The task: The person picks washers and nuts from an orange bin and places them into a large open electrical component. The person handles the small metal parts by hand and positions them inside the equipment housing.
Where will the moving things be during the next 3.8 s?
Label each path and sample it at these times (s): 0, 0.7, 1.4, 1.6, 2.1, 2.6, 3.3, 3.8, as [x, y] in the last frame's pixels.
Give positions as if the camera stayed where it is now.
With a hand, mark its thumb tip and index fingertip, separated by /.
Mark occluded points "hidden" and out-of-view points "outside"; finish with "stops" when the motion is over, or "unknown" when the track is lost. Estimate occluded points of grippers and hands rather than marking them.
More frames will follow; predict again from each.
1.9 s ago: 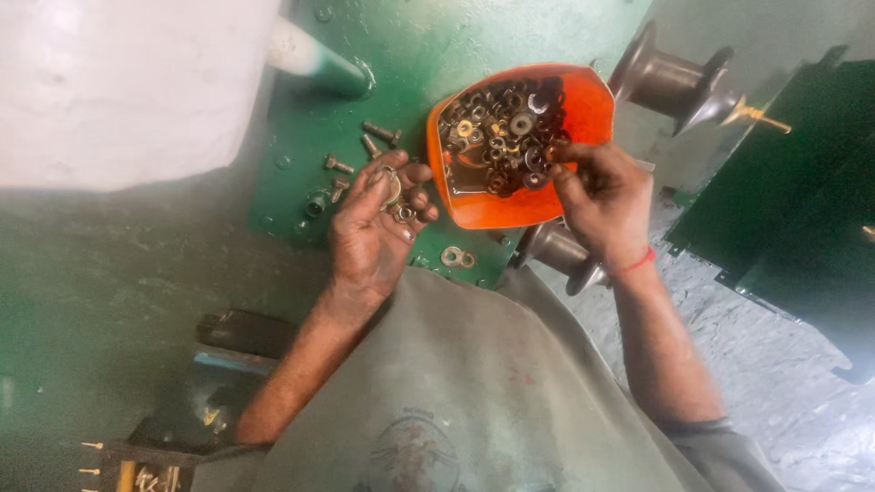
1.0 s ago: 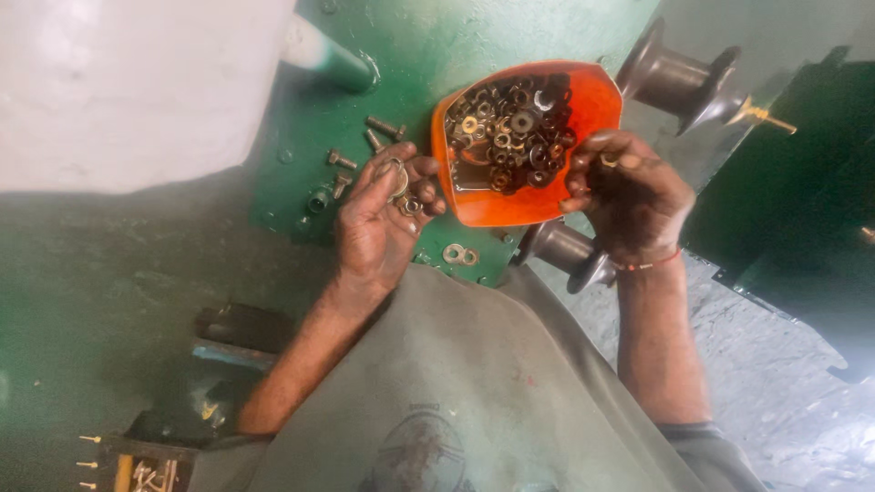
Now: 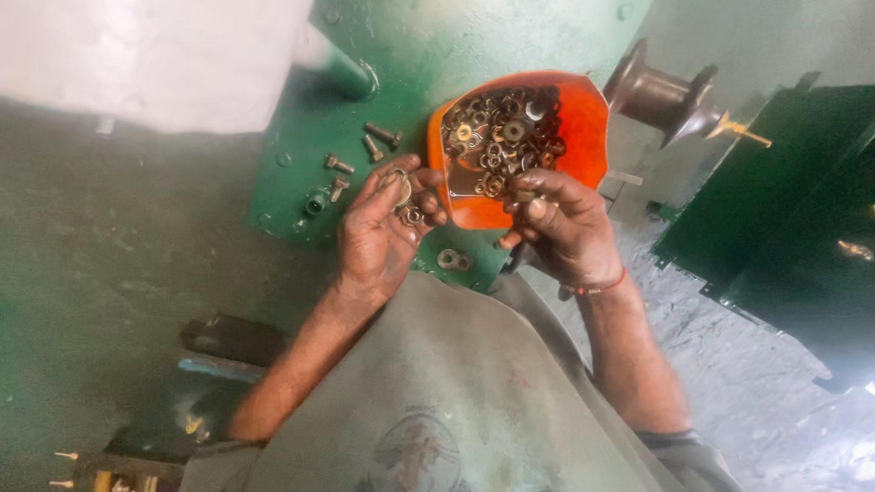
handful of metal nuts and washers: [409, 213] [429, 236] [543, 419] outside outside outside hidden hidden
large flat washer: [396, 189] [428, 223] [545, 407] [587, 490] outside outside outside outside
small brass nut: [536, 200] [574, 357] [604, 482] outside hidden hidden hidden hidden
left hand: [392, 179]/[412, 160] [406, 207]/[450, 189] [542, 391]/[569, 389] [587, 477]/[610, 479] outside outside outside outside
right hand: [534, 206]/[520, 183] [525, 276]/[511, 261] [586, 466]/[588, 444] outside outside outside outside outside

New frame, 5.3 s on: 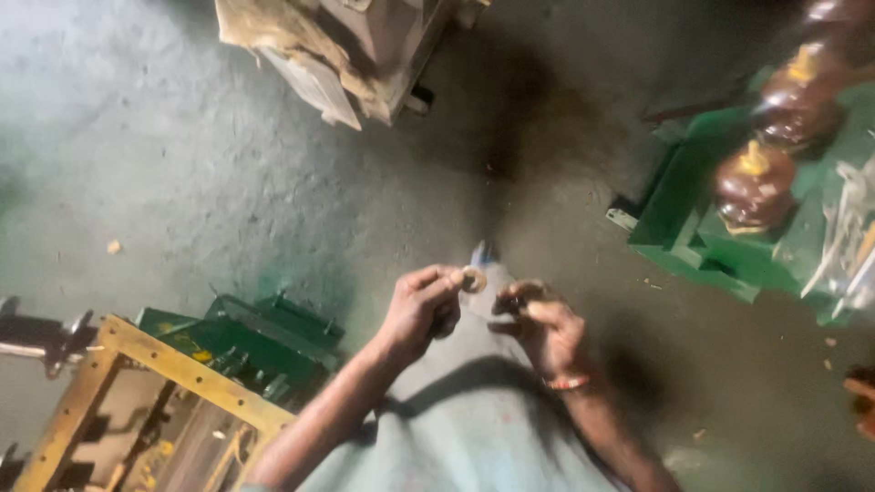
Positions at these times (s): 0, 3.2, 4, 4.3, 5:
left hand: [455, 277]/[464, 285] [361, 124]/[361, 137] [314, 73]/[334, 88] [346, 138]/[347, 151] [349, 132]/[354, 135]
right hand: [535, 302]/[512, 290] outside outside outside outside

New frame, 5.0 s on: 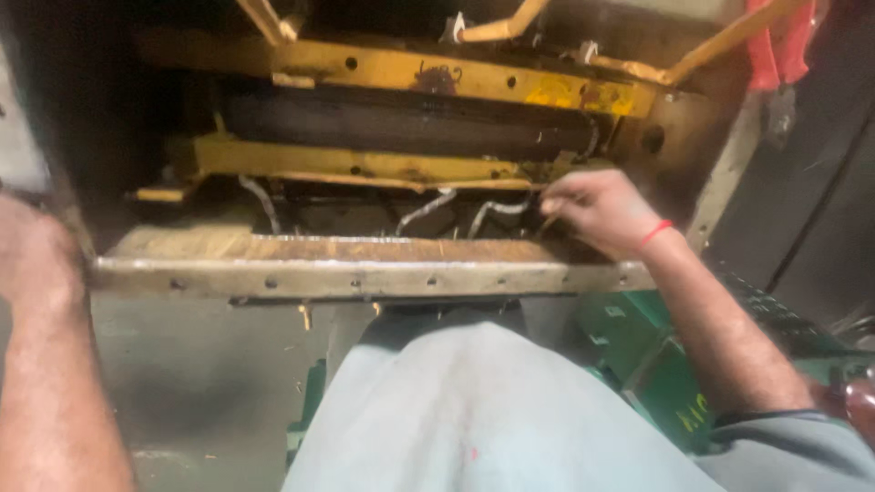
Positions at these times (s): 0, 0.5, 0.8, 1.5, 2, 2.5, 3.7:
small brass nut: hidden hidden [575, 220] [565, 244] hidden hidden hidden
left hand: [31, 199]/[44, 199] outside/[1, 176] outside/[9, 173] [206, 216]/[222, 212] [471, 233]/[507, 253] [436, 223]/[448, 253] [247, 221]/[278, 255]
right hand: [558, 209]/[550, 203] [600, 214]/[579, 198] [573, 209]/[556, 192] [590, 258]/[556, 216] [514, 311]/[537, 277] [569, 246]/[563, 208] [525, 187]/[530, 186]

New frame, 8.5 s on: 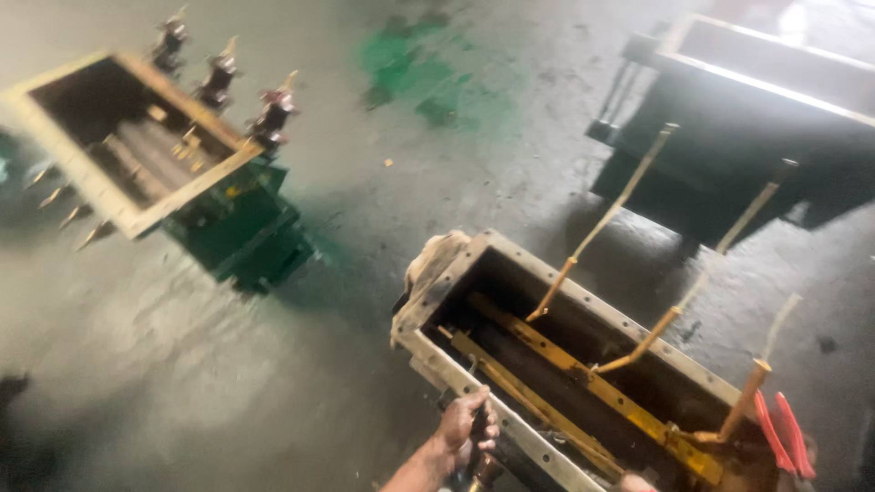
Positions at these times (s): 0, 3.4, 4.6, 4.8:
left hand: [483, 384]/[481, 405] [491, 382]/[485, 406] [467, 379]/[499, 372] [469, 389]/[501, 381]

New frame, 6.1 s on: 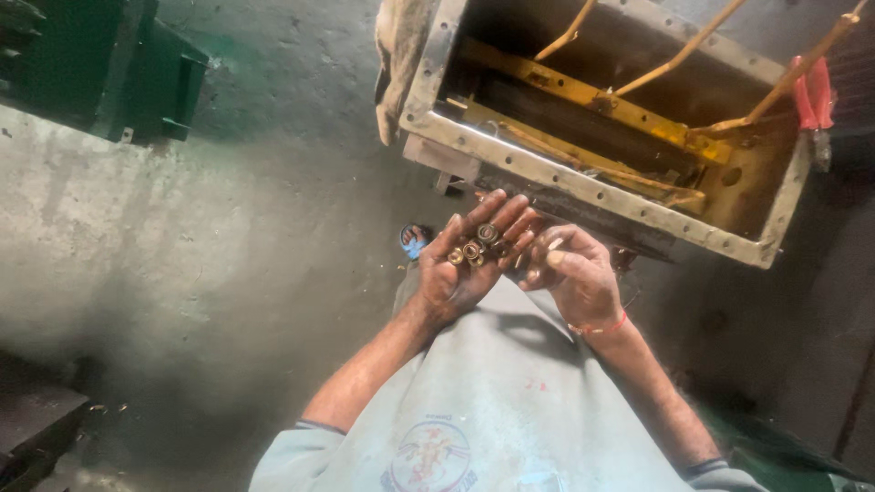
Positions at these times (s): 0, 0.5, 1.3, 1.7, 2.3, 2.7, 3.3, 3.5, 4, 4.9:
handful of metal nuts and washers: [479, 246] [479, 230] [542, 213] [559, 234] [564, 229] [576, 224] [588, 222] [591, 222] [592, 227] [585, 215]
brass hex nut: [455, 256] [456, 243] [525, 224] [557, 235] [553, 245] [560, 242] [568, 242] [587, 236] [635, 221] hidden
left hand: [453, 211]/[500, 191] [449, 200]/[495, 170] [507, 180]/[555, 165] [536, 192]/[586, 177] [522, 209]/[573, 185] [533, 206]/[579, 178] [541, 203]/[586, 176] [554, 206]/[593, 179] [543, 212]/[582, 187] [573, 201]/[587, 182]
right hand: [545, 254]/[536, 239] [507, 256]/[503, 238] [574, 230]/[579, 190] [586, 236]/[578, 206] [585, 247]/[574, 223] [597, 252]/[585, 231] [630, 243]/[621, 217] [593, 258]/[588, 231] [648, 219]/[627, 220] [598, 208]/[593, 197]

